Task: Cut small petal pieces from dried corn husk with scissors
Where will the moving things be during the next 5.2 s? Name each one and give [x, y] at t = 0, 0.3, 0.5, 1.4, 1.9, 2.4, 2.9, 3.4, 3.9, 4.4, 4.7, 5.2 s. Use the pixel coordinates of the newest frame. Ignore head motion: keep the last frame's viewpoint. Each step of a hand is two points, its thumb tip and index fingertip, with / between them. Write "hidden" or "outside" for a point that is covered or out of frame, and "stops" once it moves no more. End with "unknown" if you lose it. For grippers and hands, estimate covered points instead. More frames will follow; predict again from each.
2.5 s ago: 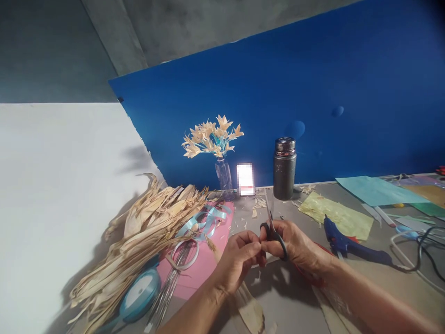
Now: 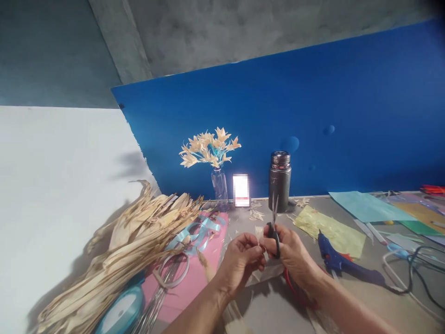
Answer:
black-handled scissors: [274, 225] [270, 228] [274, 227] [281, 223] [286, 219] [289, 217] [274, 231] [283, 220] [275, 230] [260, 240] [260, 243] [255, 251]
small corn husk piece: [259, 234] [263, 242] [264, 249] [261, 249] [257, 248] [257, 249] [260, 254] [257, 257] [254, 242] [241, 231] [238, 234] [237, 229]
left hand: [265, 248]/[256, 246] [265, 249]/[258, 253] [264, 254]/[259, 257] [258, 254]/[257, 256] [255, 251]/[254, 257] [253, 252]/[252, 257] [262, 252]/[258, 253] [254, 252]/[252, 262] [259, 247]/[258, 251] [241, 231]/[238, 237] [240, 235]/[238, 239] [238, 229]/[236, 236]
right hand: [260, 239]/[263, 236] [261, 248]/[262, 248] [265, 248]/[262, 241] [273, 239]/[274, 243] [274, 240]/[275, 239] [276, 238]/[278, 237] [261, 252]/[266, 249] [272, 239]/[273, 239] [261, 242]/[264, 238] [259, 246]/[259, 264] [256, 252]/[265, 273] [257, 262]/[257, 280]

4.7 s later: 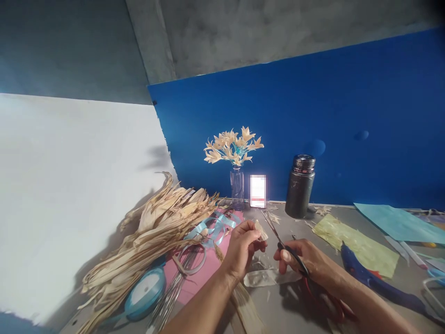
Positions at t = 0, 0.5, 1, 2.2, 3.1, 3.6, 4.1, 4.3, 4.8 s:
black-handled scissors: [281, 243] [277, 250] [275, 250] [274, 253] [276, 255] [276, 251] [275, 253] [275, 252] [279, 242]
left hand: [262, 232]/[259, 236] [260, 227]/[256, 233] [261, 227]/[256, 232] [257, 223]/[254, 231] [254, 221]/[252, 229] [256, 222]/[253, 232] [257, 222]/[254, 230] [257, 221]/[254, 231] [260, 224]/[256, 232]
right hand: [279, 251]/[284, 274] [281, 261]/[277, 279] [276, 263]/[280, 284] [273, 268]/[286, 290] [270, 267]/[292, 287] [277, 262]/[289, 284] [276, 262]/[291, 287] [272, 262]/[290, 285] [273, 249]/[281, 270]

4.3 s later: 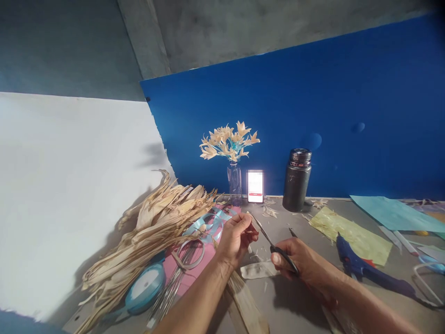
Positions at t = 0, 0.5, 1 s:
black-handled scissors: [271, 245] [275, 235] [292, 223]
small corn husk piece: [253, 222] [257, 224] [271, 233]
left hand: [253, 215]/[250, 225] [256, 218]/[253, 226] [269, 230]/[265, 235]
right hand: [268, 254]/[286, 275] [269, 241]/[278, 262] [277, 238]/[278, 234]

